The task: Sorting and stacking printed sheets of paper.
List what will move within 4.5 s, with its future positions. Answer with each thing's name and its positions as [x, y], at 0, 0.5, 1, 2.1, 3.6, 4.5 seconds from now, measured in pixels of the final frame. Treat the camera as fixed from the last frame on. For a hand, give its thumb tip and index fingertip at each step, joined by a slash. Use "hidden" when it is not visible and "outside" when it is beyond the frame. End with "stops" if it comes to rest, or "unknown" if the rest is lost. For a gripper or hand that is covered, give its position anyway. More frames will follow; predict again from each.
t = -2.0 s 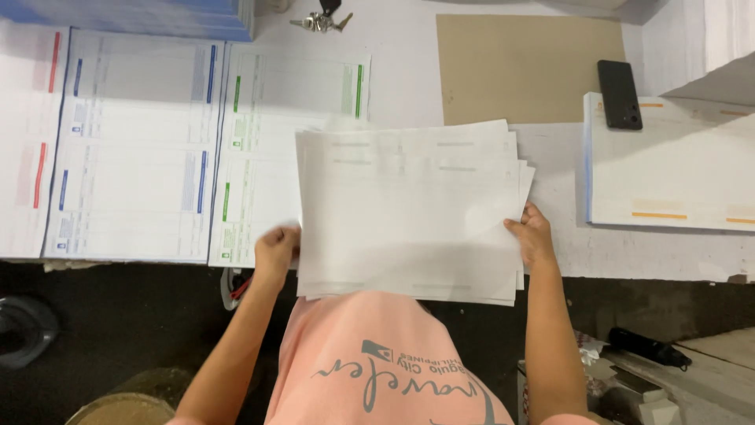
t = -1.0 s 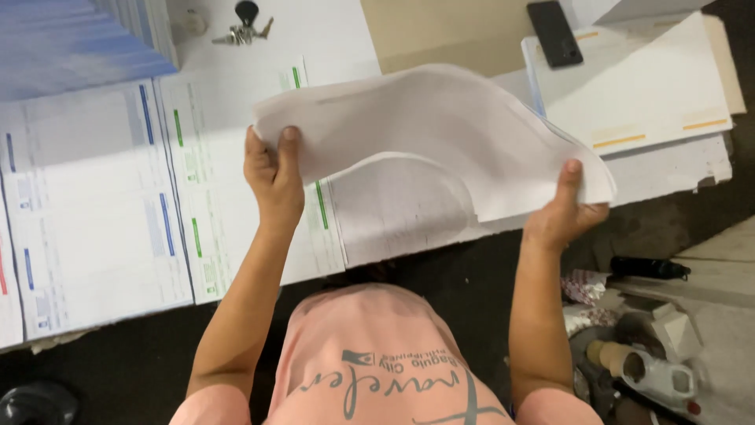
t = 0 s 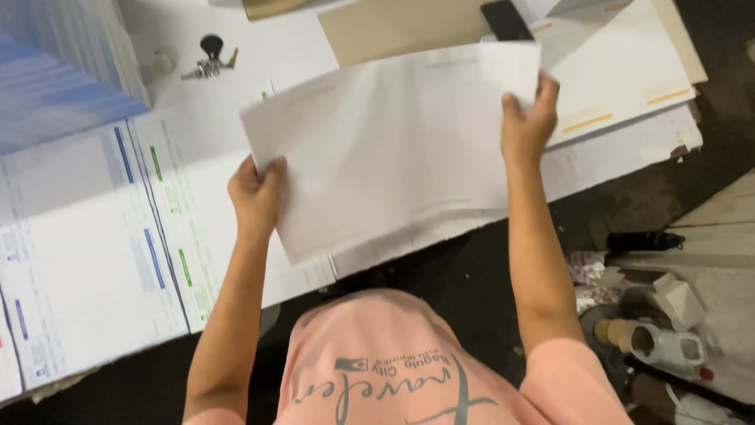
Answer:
bundle of orange-marked printed sheets: [395, 148] [369, 191] [374, 217] [439, 130] [581, 100] [586, 88]
black smartphone: [506, 22] [506, 22] [506, 22] [506, 22] [509, 2] [526, 54]
left hand: [278, 165]/[278, 160] [318, 211]/[316, 190] [283, 205]/[260, 183] [335, 148]/[329, 136] outside [528, 93]/[491, 84]
right hand: [501, 103]/[529, 80] [368, 177]/[359, 172] [466, 186]/[464, 184] [541, 149]/[545, 137] [672, 62]/[669, 62] [657, 61]/[668, 48]

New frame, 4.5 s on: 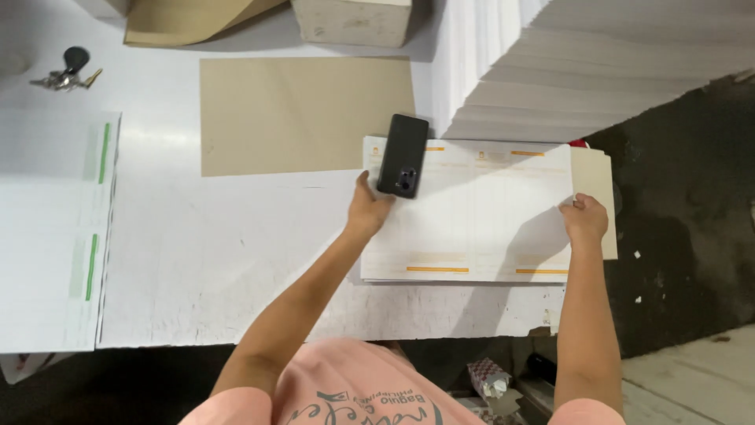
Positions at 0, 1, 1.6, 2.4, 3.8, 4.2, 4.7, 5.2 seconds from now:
left hand: [390, 199]/[361, 174] outside outside outside outside outside outside outside
right hand: [562, 208]/[581, 198] outside outside outside outside outside outside outside

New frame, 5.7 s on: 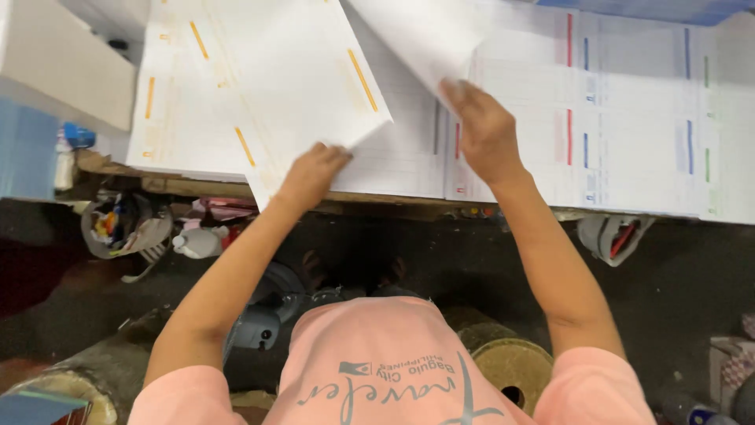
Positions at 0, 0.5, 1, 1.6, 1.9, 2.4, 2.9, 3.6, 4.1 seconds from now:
collated set of printed sheets: [419, 35] [513, 118] [509, 102] [519, 96] [529, 75] [623, 127] [669, 123] [660, 109] outside
orange-marked printed sheets: [283, 83] [369, 93] [371, 87] [385, 82] [384, 58] [463, 111] [522, 116] [523, 101] [599, 99]
left hand: [326, 169]/[347, 151] [377, 188]/[375, 186] [374, 185]/[366, 180] [358, 145]/[354, 145] [350, 115]/[342, 110] [496, 213]/[519, 199] [517, 206]/[517, 201] [523, 178]/[511, 173] [592, 190]/[622, 177]
right hand: [459, 112]/[452, 84] [507, 212]/[504, 211] [505, 203]/[504, 198] [538, 170]/[540, 171] [580, 141]/[590, 141] [595, 225]/[594, 207] [663, 218]/[663, 209] [649, 207]/[654, 206] outside

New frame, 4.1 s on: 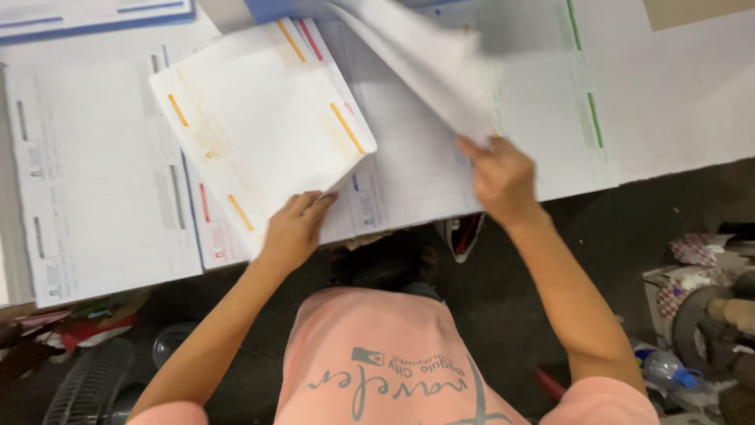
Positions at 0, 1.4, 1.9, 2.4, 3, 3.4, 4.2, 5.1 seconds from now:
collated set of printed sheets: [425, 59] [546, 87] [646, 38] [550, 102] [557, 82] [534, 87] [531, 139] [522, 140]
orange-marked printed sheets: [262, 130] [377, 123] [432, 122] [473, 160] hidden hidden hidden hidden
left hand: [311, 219]/[330, 198] [395, 193]/[386, 186] [480, 210]/[496, 187] [512, 200]/[515, 194] [500, 189]/[499, 186] [503, 158]/[484, 132] [218, 291]/[224, 295] outside
right hand: [476, 154]/[460, 143] [560, 153]/[562, 151] [658, 106]/[660, 86] [552, 187]/[547, 175] [569, 167]/[558, 162] [547, 168]/[553, 169] [494, 215]/[482, 204] [516, 208]/[505, 197]

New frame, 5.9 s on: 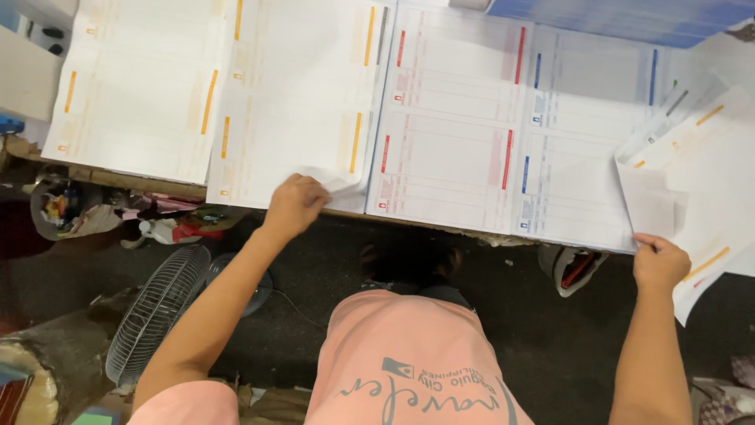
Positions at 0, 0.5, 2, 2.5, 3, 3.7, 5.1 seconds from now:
collated set of printed sheets: [702, 195] [710, 184] outside outside outside outside outside
orange-marked printed sheets: [297, 100] [311, 99] [620, 164] [643, 156] [703, 144] [734, 196] hidden
left hand: [326, 200]/[325, 196] [320, 164]/[318, 162] [596, 242]/[605, 232] [605, 232]/[601, 229] [617, 205]/[613, 201] [711, 278]/[731, 270] [677, 263]/[673, 254]
right hand: [649, 251]/[638, 240] [639, 242]/[635, 234] outside outside outside outside outside

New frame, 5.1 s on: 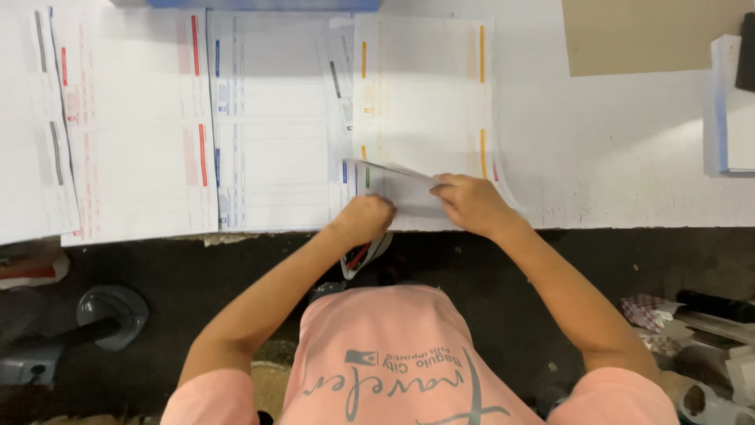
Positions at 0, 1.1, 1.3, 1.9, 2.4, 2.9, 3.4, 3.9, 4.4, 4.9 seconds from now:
collated set of printed sheets: [422, 100] [484, 135] [411, 171] [479, 102] [482, 93] [468, 120] [552, 150] [603, 175] [528, 181] [586, 133]
left hand: [389, 224]/[387, 216] [331, 118]/[317, 104] [333, 146]/[325, 136] [331, 116]/[318, 103] [357, 109]/[347, 95] [352, 103]/[338, 87] [459, 155]/[442, 150] [458, 169]/[452, 166] [436, 150]/[423, 140] [476, 108]/[460, 106]
right hand: [447, 200]/[436, 194] [607, 127]/[616, 109] [518, 167]/[521, 157] [606, 159]/[634, 142] [587, 167]/[599, 158] [602, 164]/[609, 157] [648, 144]/[680, 125] [613, 175]/[586, 162] [618, 169]/[616, 156] [682, 165]/[678, 159]

